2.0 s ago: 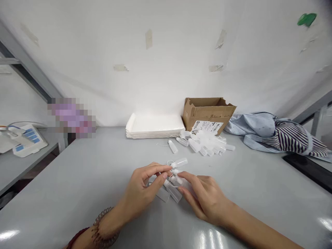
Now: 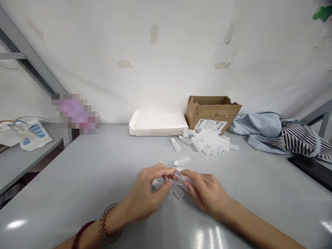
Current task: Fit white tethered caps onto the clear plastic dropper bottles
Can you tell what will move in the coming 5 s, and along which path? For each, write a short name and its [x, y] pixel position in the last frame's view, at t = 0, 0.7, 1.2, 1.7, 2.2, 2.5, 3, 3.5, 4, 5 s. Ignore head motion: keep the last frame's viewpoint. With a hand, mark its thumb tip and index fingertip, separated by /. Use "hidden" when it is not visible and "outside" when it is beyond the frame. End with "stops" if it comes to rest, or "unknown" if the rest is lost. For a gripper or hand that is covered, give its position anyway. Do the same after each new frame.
clear dropper bottle with white tethered cap: [175, 145] [175, 145] [175, 145] [175, 145] [175, 145] [175, 145] [175, 145] [175, 145] [172, 141] [184, 162]
left hand: [171, 182]/[184, 174] [171, 179]/[181, 175] [171, 176]/[181, 173] [172, 179]/[184, 175] [164, 163]/[166, 157] [163, 161]/[166, 159] [160, 161]/[166, 160] [160, 159]/[165, 159] [153, 152]/[157, 150] [176, 178]/[173, 177]
right hand: [187, 181]/[181, 174] [189, 181]/[182, 173] [188, 180]/[182, 171] [187, 181]/[182, 172] [187, 170]/[183, 161] [186, 170]/[183, 161] [185, 170]/[181, 161] [182, 147]/[179, 145] [178, 144]/[176, 142] [191, 169]/[190, 163]

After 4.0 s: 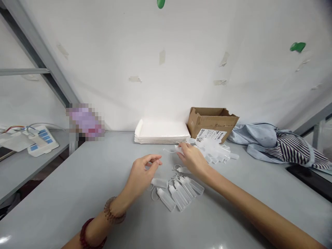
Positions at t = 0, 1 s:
clear dropper bottle with white tethered cap: [176, 149] [190, 170]
left hand: [160, 160]/[162, 157] [183, 185]/[180, 185]
right hand: [181, 153]/[180, 150] [196, 176]/[195, 171]

